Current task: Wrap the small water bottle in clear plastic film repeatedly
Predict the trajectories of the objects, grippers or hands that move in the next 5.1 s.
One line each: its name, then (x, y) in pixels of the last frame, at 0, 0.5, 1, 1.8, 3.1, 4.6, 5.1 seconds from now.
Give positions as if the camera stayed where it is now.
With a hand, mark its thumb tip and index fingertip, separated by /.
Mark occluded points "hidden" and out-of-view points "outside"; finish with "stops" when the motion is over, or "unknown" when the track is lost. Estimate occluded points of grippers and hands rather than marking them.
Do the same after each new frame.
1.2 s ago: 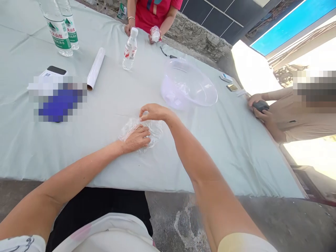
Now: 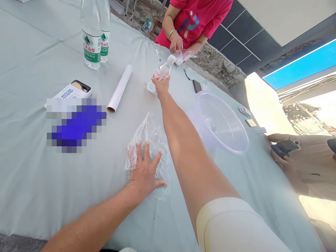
small water bottle with red and white label: (161, 74) (189, 149) (165, 168) (161, 171) (153, 160) (145, 150) (149, 138)
sheet of clear plastic film: (149, 153) (145, 148) (140, 146) (138, 149) (148, 149) (141, 147) (148, 136)
left hand: (165, 186)/(160, 152) (163, 185)/(163, 148) (163, 187)/(155, 150) (161, 191)/(153, 154) (161, 194)/(162, 179) (129, 134)/(127, 133) (153, 148)/(152, 134)
right hand: (153, 79)/(162, 73) (198, 138)/(171, 141) (169, 159)/(161, 158) (159, 164)/(161, 168) (163, 169)/(157, 162) (164, 165)/(167, 142) (165, 143)/(157, 136)

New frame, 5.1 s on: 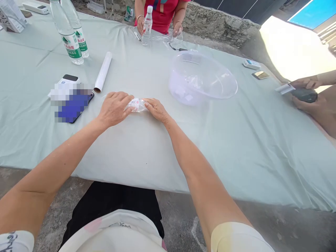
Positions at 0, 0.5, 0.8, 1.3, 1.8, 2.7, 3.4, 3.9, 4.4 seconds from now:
small water bottle with red and white label: (132, 105) (140, 112) (152, 125) (141, 123) (136, 121) (155, 77) (155, 70) (159, 32) (159, 32)
small water bottle with red and white label: (147, 26) (147, 26) (147, 26) (147, 26) (147, 26) (147, 26) (147, 26) (147, 26) (123, 62)
sheet of clear plastic film: (132, 105) (140, 112) (152, 125) (141, 123) (136, 121) (155, 77) (155, 70) (159, 32) (159, 32)
left hand: (130, 106)/(130, 98) (138, 118)/(132, 97) (145, 114)/(145, 124) (139, 114)/(140, 116) (134, 114)/(137, 113) (141, 114)/(145, 114) (146, 117)/(147, 115) (143, 116)/(144, 113) (138, 113)/(141, 112)
right hand: (143, 103)/(139, 102) (154, 109)/(151, 107) (182, 105)/(174, 100) (153, 96)/(142, 92) (138, 89)/(126, 86) (160, 42)/(155, 45) (154, 32)/(156, 30) (142, 39)/(149, 23) (127, 59)/(127, 55)

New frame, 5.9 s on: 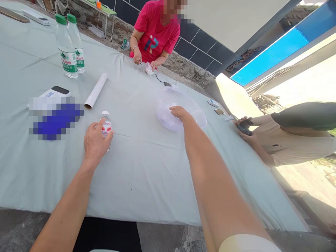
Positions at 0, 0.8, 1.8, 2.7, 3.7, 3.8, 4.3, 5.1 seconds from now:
small water bottle with red and white label: (106, 128) (86, 131) stops
sheet of clear plastic film: hidden (142, 146) (153, 159) (147, 158) (145, 159) (144, 158) (149, 150) (150, 158)
left hand: (111, 131)/(105, 121) (142, 139)/(141, 143) (141, 140)/(134, 143) (145, 147)/(138, 149) (142, 148)/(132, 144) (140, 146)/(130, 142) (132, 123)/(134, 114) (139, 142)/(132, 146)

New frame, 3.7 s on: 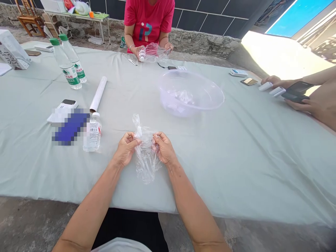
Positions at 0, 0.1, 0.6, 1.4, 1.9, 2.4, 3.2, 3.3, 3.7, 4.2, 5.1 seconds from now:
small water bottle with red and white label: (92, 133) (92, 133) (92, 133) (92, 133) (92, 133) (92, 133) (92, 133) (92, 133) (92, 133) (92, 133) (109, 133)
sheet of clear plastic film: (145, 150) (146, 150) (152, 142) (152, 149) (149, 142) (146, 142) (145, 147) (144, 150) (147, 155) (143, 152) (136, 156)
left hand: (143, 141)/(134, 138) (141, 139)/(132, 137) (133, 119)/(133, 109) (141, 135)/(134, 140) (139, 139)/(135, 132) (117, 132)/(112, 130) (118, 147)/(113, 149) (114, 155)/(109, 150) (125, 146)/(128, 136) (141, 155)/(132, 136) (137, 155)/(131, 135)
right hand: (153, 134)/(155, 137) (155, 133)/(157, 136) (169, 130)/(172, 134) (167, 130)/(166, 129) (167, 131)/(164, 129) (176, 139)/(175, 139) (179, 141)/(177, 141) (177, 142)/(175, 142) (186, 144)/(189, 138) (160, 144)/(165, 135) (109, 137)/(108, 123)

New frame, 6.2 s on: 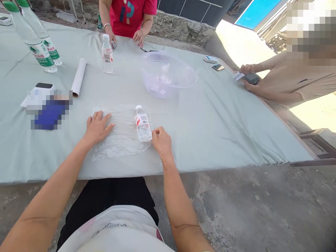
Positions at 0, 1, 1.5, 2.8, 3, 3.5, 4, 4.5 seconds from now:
small water bottle with red and white label: (143, 124) (144, 123) (124, 125) (118, 129) (122, 128) (122, 123) (118, 135) (111, 149)
sheet of clear plastic film: (121, 132) (123, 127) (110, 132) (109, 145) (111, 146) (119, 141) (117, 144) (102, 149)
left hand: (112, 123)/(110, 116) (144, 105)/(145, 104) (122, 97)/(119, 96) (113, 106)/(119, 105) (121, 134)/(127, 126) (114, 125)/(120, 123) (102, 147)/(111, 145) (56, 123)/(63, 121)
right hand: (154, 132)/(153, 135) (146, 134)/(150, 132) (134, 142)/(127, 143) (126, 132)/(126, 132) (127, 131)/(126, 131) (128, 127)/(128, 127) (123, 134)/(120, 128) (117, 157)/(114, 145)

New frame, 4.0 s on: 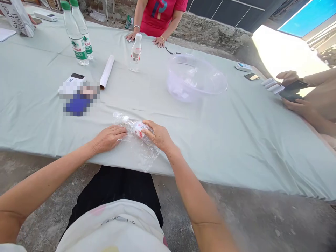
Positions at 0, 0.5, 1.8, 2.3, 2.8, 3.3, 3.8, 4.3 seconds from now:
small water bottle with red and white label: (138, 130) (131, 141) (137, 125) (145, 101) (150, 70) (158, 57) stops
sheet of clear plastic film: (138, 137) (125, 140) (136, 126) (145, 99) (149, 68) (157, 57) stops
left hand: (121, 138)/(129, 138) (87, 109)/(92, 108) (145, 98)/(138, 98) (135, 76)/(136, 88) (144, 74)/(140, 69) (137, 78)/(135, 75) (141, 76)/(132, 75) (148, 75)/(142, 67)
right hand: (142, 129)/(140, 124) (134, 150)/(133, 138) (134, 141)/(143, 125) (165, 108)/(155, 103) (145, 83)/(152, 76) (149, 68)/(157, 61) (146, 96)/(153, 86) (152, 103)/(153, 96)

